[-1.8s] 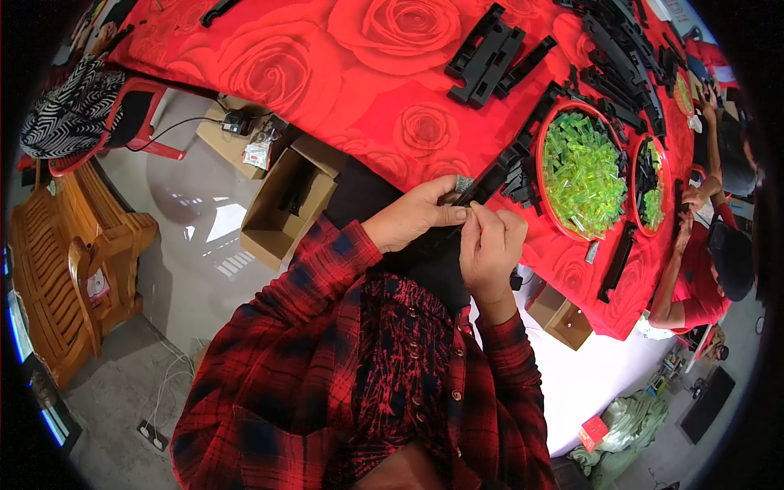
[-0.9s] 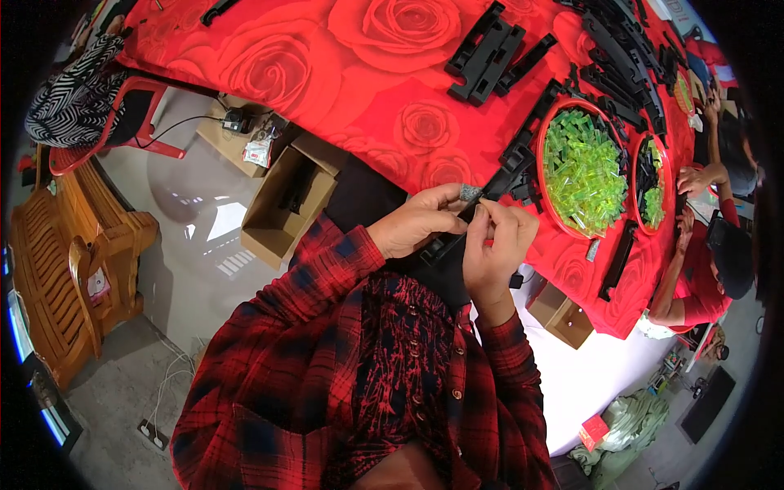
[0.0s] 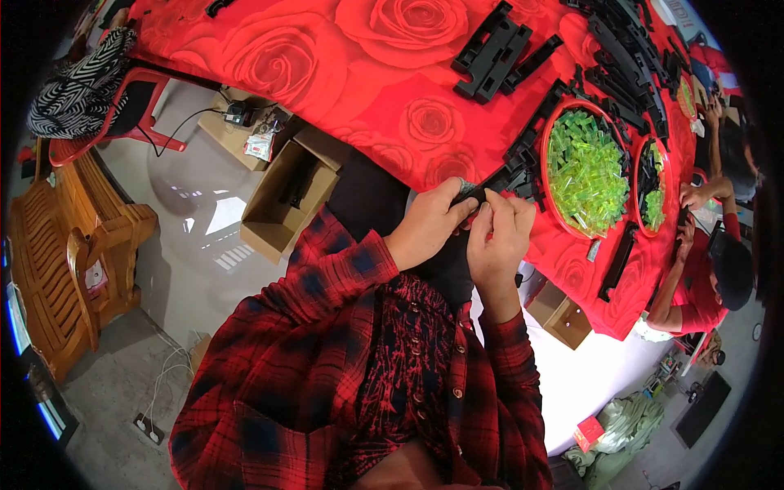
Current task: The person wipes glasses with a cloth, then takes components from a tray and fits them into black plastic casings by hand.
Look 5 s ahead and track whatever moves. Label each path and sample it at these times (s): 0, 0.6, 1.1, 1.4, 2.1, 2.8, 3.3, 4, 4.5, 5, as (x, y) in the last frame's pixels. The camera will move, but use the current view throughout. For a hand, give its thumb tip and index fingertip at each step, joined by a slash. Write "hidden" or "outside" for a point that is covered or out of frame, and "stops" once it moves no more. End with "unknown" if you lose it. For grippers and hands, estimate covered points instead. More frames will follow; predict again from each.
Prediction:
long black plastic casing: (479, 196) (479, 194) (484, 201) (486, 201) (490, 209) (483, 219) (483, 222) (487, 208) (494, 221) (491, 225)
left hand: (473, 204)/(470, 202) (471, 203)/(466, 203) (477, 212)/(474, 214) (479, 208)/(474, 217) (481, 218)/(474, 225) (464, 232)/(481, 220) (456, 231)/(486, 221) (479, 216)/(481, 224) (480, 229)/(483, 231) (480, 231)/(487, 228)
right hand: (486, 208)/(492, 191) (486, 215)/(493, 193) (505, 188)/(523, 166) (503, 194)/(521, 171) (499, 211)/(531, 188) (516, 197)/(528, 170) (518, 192)/(514, 175) (506, 202)/(521, 175) (580, 177)/(519, 155) (569, 185)/(512, 185)

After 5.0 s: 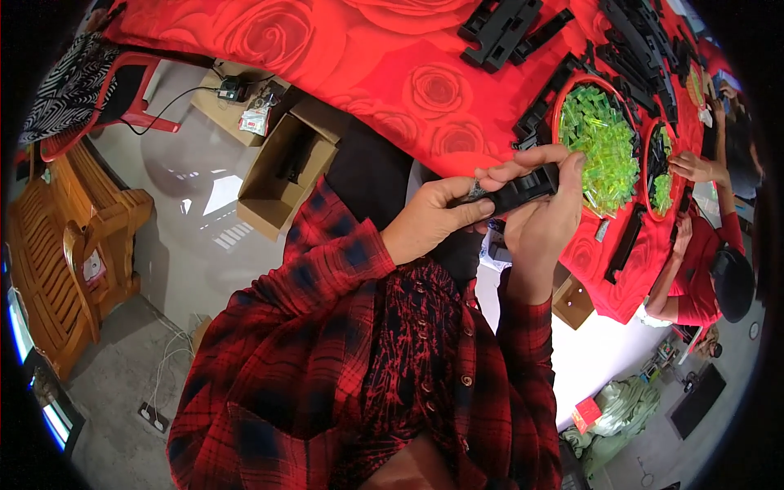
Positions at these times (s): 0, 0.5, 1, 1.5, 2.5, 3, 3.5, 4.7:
long black plastic casing: (503, 198) (499, 205) (459, 134) (456, 140) (460, 143) stops
left hand: (491, 205)/(497, 202) (480, 215)/(489, 203) (451, 140)/(442, 133) (444, 142)/(430, 130) (446, 144)/(433, 130) stops
right hand: (588, 160)/(527, 157) (568, 166)/(517, 172) (600, 153)/(611, 155) (593, 142)/(603, 155) (480, 141)/(485, 132) (475, 143)/(481, 133) (477, 142)/(483, 132) (472, 137)/(480, 128)

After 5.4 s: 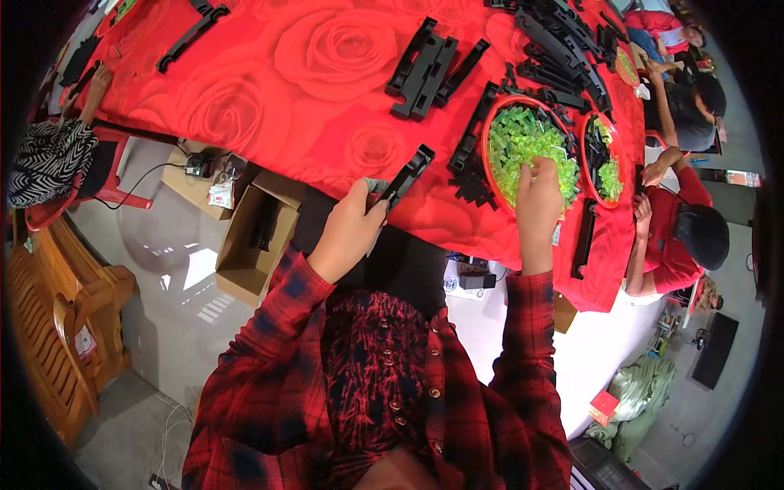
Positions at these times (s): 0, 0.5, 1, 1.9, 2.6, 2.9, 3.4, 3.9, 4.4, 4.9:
long black plastic casing: (390, 198) (405, 202) (419, 201) (423, 225) (414, 216) (413, 218) (412, 213) (408, 215) stops
left hand: (383, 200)/(372, 199) (404, 210)/(413, 199) (417, 213)/(422, 202) (414, 203)/(441, 230) (396, 195)/(426, 207) (398, 194)/(428, 204) (404, 205)/(424, 209) (398, 204)/(414, 210) unknown
right hand: (527, 166)/(537, 161) (522, 166)/(530, 159) (430, 190)/(452, 159) (438, 197)/(446, 171) (436, 228)/(432, 211) (420, 235)/(422, 211) (416, 239)/(422, 199) (411, 234)/(417, 204) stops

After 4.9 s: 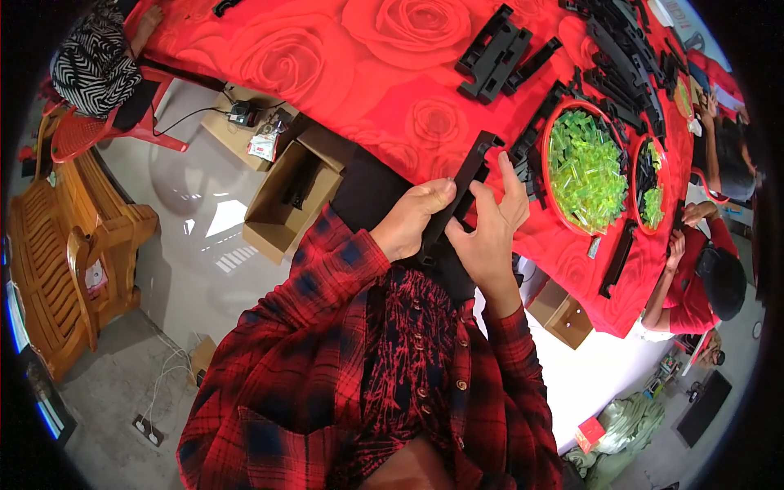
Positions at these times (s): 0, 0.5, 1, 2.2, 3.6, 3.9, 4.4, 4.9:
long black plastic casing: (458, 197) (458, 198) (459, 198) (449, 192) (448, 196) (448, 194) (457, 184) (408, 127)
left hand: (450, 186)/(463, 193) (449, 185)/(463, 193) (449, 184)/(464, 194) (437, 175)/(461, 182) (443, 187)/(455, 185) (443, 182)/(454, 183) (448, 175)/(459, 176) (414, 116)/(416, 132)
right hand: (459, 214)/(472, 186) (457, 214)/(471, 186) (457, 215)/(473, 187) (452, 213)/(470, 174) (447, 214)/(461, 187) (445, 213)/(461, 184) (451, 206)/(472, 181) (473, 201)/(489, 167)

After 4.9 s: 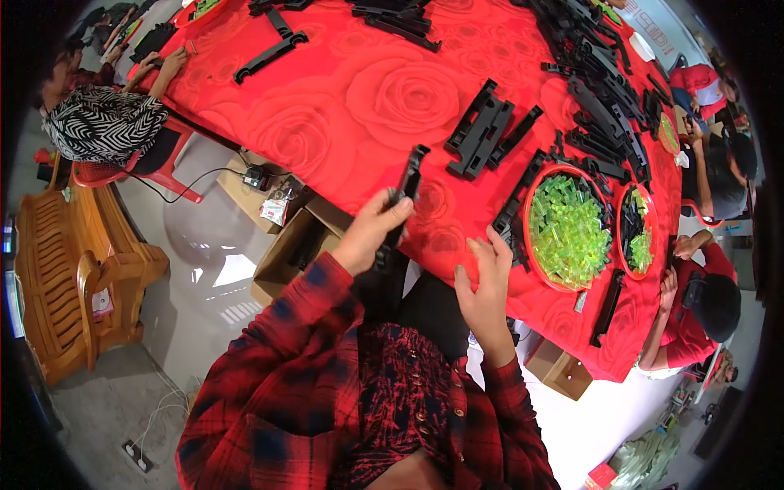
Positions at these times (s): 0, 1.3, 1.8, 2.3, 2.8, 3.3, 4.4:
long black plastic casing: (402, 206) (440, 216) (455, 231) (455, 241) (448, 241) (448, 242) (404, 187)
left hand: (406, 197)/(409, 210) (430, 195)/(453, 208) (447, 220)/(462, 223) (450, 231)/(464, 229) (445, 232)/(452, 227) (441, 233)/(448, 228) (416, 191)/(412, 178)
right hand: (459, 271)/(472, 240) (458, 256)/(468, 227) (449, 260)/(471, 220) (452, 260)/(467, 229) (444, 259)/(460, 234) (442, 260)/(458, 231) (462, 277)/(477, 248)

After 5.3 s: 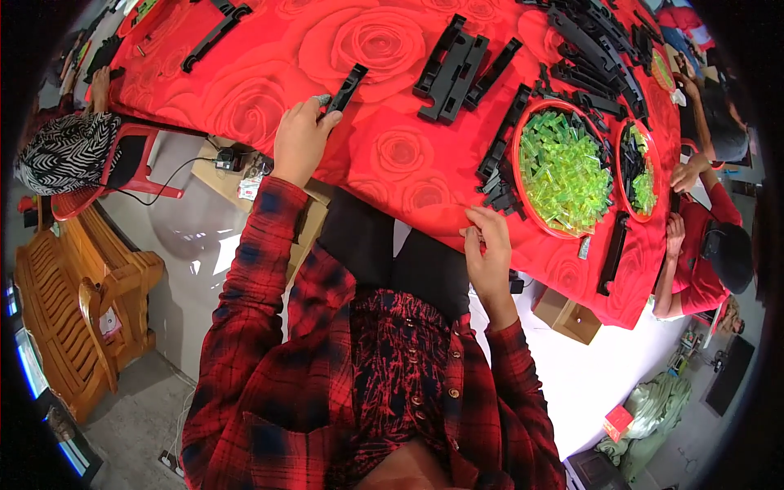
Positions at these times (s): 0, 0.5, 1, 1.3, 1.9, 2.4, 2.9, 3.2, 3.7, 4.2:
long black plastic casing: (326, 119) (327, 116) (339, 109) stops
left hand: (337, 116)/(324, 107) (348, 125)/(340, 109) (394, 274)/(391, 264) (399, 277)/(393, 269) (405, 283)/(412, 269) (407, 260)/(408, 253) (458, 263)/(462, 254) (542, 114)/(543, 114) outside outside
right hand: (470, 229)/(469, 212) (473, 238)/(467, 226) (470, 304)/(464, 299) (446, 275)/(439, 270) (461, 234)/(454, 231) (472, 275)/(465, 271) (508, 306)/(502, 291) (562, 309)/(545, 277) (527, 100)/(507, 98) (530, 91)/(513, 84)

